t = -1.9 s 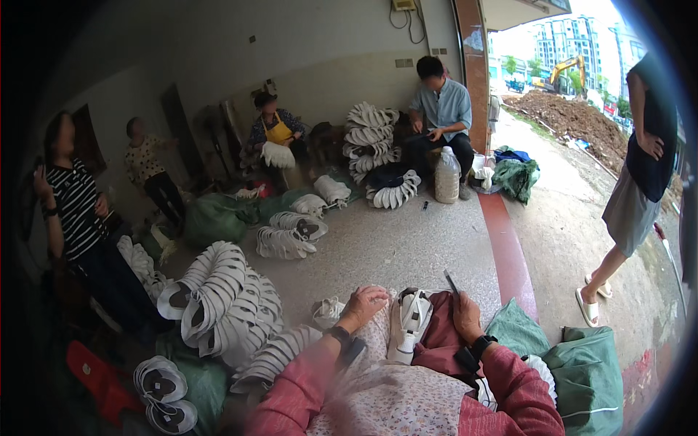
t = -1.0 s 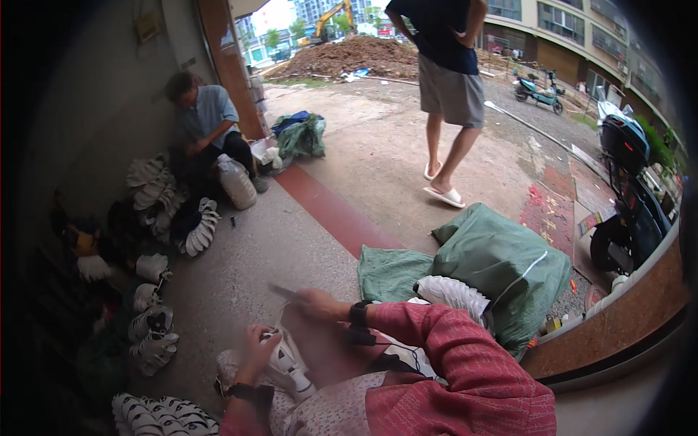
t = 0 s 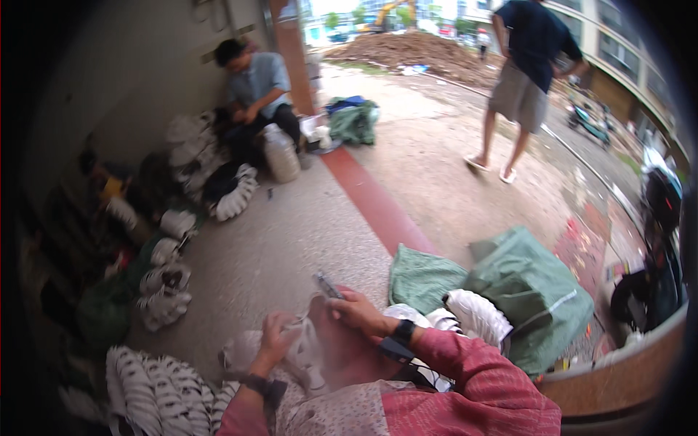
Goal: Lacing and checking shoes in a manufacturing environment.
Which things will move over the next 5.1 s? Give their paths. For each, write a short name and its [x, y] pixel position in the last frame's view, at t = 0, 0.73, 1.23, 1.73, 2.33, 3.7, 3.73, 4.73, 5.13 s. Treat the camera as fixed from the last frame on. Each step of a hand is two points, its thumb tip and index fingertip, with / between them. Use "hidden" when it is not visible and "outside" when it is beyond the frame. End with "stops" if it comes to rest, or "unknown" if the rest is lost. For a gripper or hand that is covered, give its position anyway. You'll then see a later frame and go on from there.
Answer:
flat white shoelace: [322, 294] [323, 296] [320, 294] [322, 295] [350, 283] [370, 316] [369, 317] [340, 330] [362, 321]
gray lacing clip tool: [329, 288] [308, 303] [308, 304] [309, 303] [383, 178] [379, 237] [368, 247] [233, 352] [240, 378]
right hand: [330, 303]/[330, 308] [322, 331]/[324, 323] [329, 350]/[321, 315] [329, 350]/[322, 312] [382, 195]/[365, 196] [389, 242]/[382, 248] [377, 257]/[371, 266] [336, 348]/[330, 351] [318, 378]/[309, 374]

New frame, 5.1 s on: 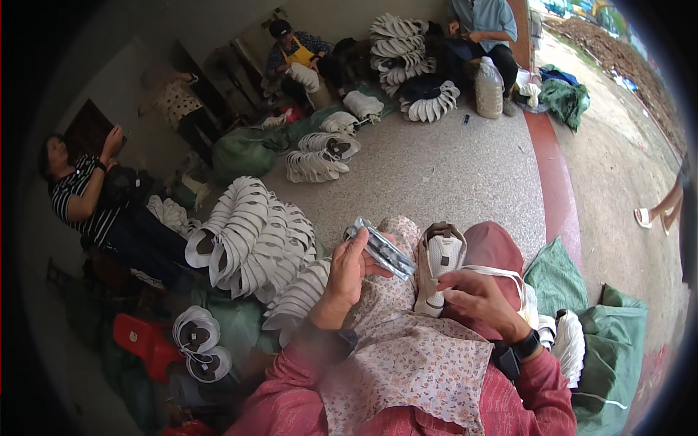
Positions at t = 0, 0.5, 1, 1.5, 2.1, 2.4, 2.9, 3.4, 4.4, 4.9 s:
gray lacing clip tool: [382, 250] [411, 268] [422, 270] [421, 273] [423, 284] [426, 286] [430, 280] [428, 294] [378, 246] [373, 252]
left hand: [362, 229]/[387, 238] [377, 237]/[396, 249] [398, 264]/[397, 263] [405, 291]/[408, 286] [406, 301]/[409, 299] [407, 304]/[410, 301] [425, 298]/[431, 295] [442, 288]/[444, 295] [394, 247]/[398, 258] [385, 257]/[381, 255]
right hand: [450, 294]/[444, 286] [439, 284]/[436, 290] [460, 267]/[451, 276] [450, 271]/[444, 270] [446, 261]/[441, 269] [449, 260]/[447, 270] [449, 261]/[446, 269] [449, 270]/[446, 279] [491, 277]/[482, 267] [514, 385]/[506, 397]

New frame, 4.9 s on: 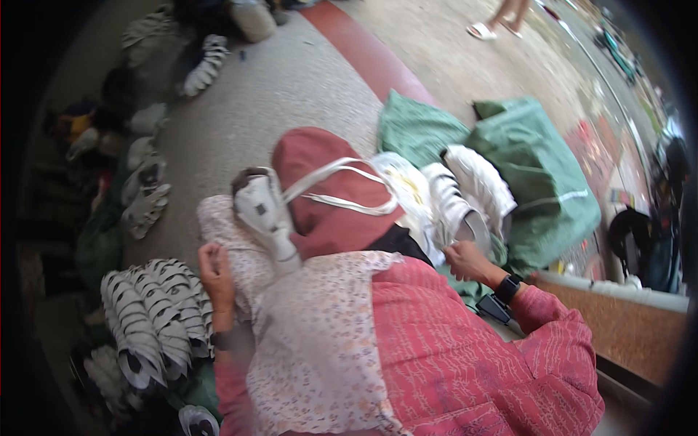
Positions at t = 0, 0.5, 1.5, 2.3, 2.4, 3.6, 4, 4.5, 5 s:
flat white shoelace: [344, 183] [344, 183] [344, 183] [344, 183] [344, 183] [344, 183] [344, 183] [343, 191] [330, 196]
gray lacing clip tool: [203, 258] [210, 260] [208, 260] [193, 252] [191, 254] [248, 188] [231, 208] [451, 149] [480, 260]
left hand: [222, 248]/[218, 249] [218, 248]/[216, 249] [221, 249]/[216, 250] [203, 243]/[221, 250] [200, 243]/[220, 250] [261, 193]/[265, 197] [236, 194]/[261, 184] [279, 233]/[278, 205] [265, 199]/[267, 209]
right hand: [447, 250]/[450, 264] [448, 329]/[444, 329] [487, 195]/[466, 199] [463, 295]/[467, 296] [463, 297]/[467, 298] [280, 237]/[285, 235] [265, 229]/[260, 214] [455, 160]/[442, 162] [474, 268]/[474, 267]

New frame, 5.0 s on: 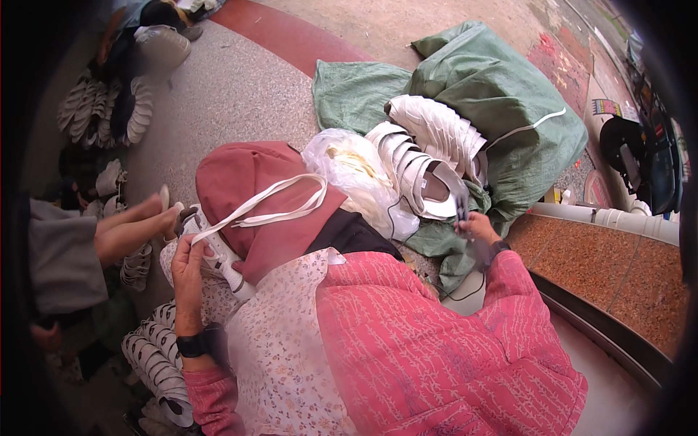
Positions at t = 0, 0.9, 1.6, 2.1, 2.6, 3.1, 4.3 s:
flat white shoelace: [273, 202] [143, 273] [171, 278] [105, 246] [214, 257] [300, 182] [281, 175]
left hand: [200, 240]/[206, 247] [106, 316]/[131, 319] unknown
right hand: [459, 222]/[458, 221] [424, 163]/[421, 158] [215, 279]/[208, 278] [165, 161]/[173, 172] [364, 19]/[355, 28] [454, 57]/[449, 57] [236, 236]/[235, 233]

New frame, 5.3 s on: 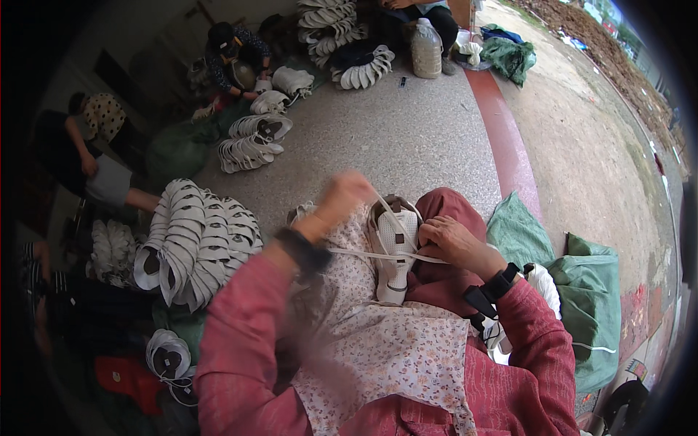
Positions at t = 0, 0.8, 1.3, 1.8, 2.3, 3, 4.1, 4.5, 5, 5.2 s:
white mesh shoe upper: [395, 246] [391, 247] [392, 246] [395, 249] [390, 251] [383, 250] stops
flat white shoelace: [387, 255] [389, 255] [397, 251] [404, 250] [380, 259] [367, 254] [271, 239] [296, 261] [368, 265] [383, 263]
left hand: [359, 189]/[356, 187] [369, 247]/[364, 235] [380, 255]/[371, 246] [393, 247]/[387, 240] [365, 246]/[364, 251] [221, 224]/[238, 233] [111, 228]/[110, 206] [123, 248]/[126, 235] [346, 248]/[343, 248] [376, 257]/[370, 257]
right hand: [424, 255]/[426, 242] [423, 260]/[421, 254] [425, 261]/[431, 252] [439, 257]/[422, 238] [408, 251]/[409, 239] [566, 250]/[561, 251] [407, 261]/[406, 256] [402, 261]/[402, 254] [397, 265]/[398, 256] [395, 273]/[395, 261]

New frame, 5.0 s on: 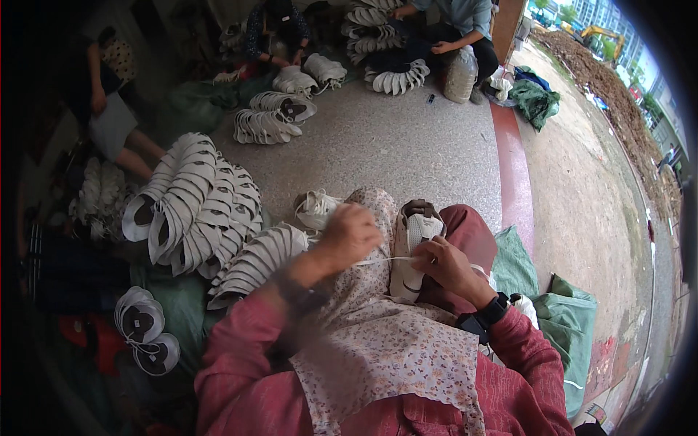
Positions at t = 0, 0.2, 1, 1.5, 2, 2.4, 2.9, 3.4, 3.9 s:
white mesh shoe upper: [413, 250] [414, 249] [408, 263] [407, 262] [410, 263] [418, 251] stops
flat white shoelace: [390, 259] [403, 261] hidden hidden [393, 264] [434, 257] [459, 225] [459, 238] [459, 246]
left hand: [375, 238]/[371, 238] [399, 254]/[392, 253] [408, 250]/[417, 231] [409, 256]/[410, 245] [408, 257]/[409, 249] [410, 260]/[406, 250] [408, 261]/[407, 252] [408, 254]/[405, 251] [405, 229]/[417, 233]
right hand: [418, 265]/[419, 256] [414, 272]/[414, 261] [429, 245]/[427, 238] [421, 249]/[417, 242] [422, 257]/[419, 250] [471, 195]/[467, 198] [519, 176]/[517, 178] [580, 184]/[572, 174] [596, 189]/[589, 178]

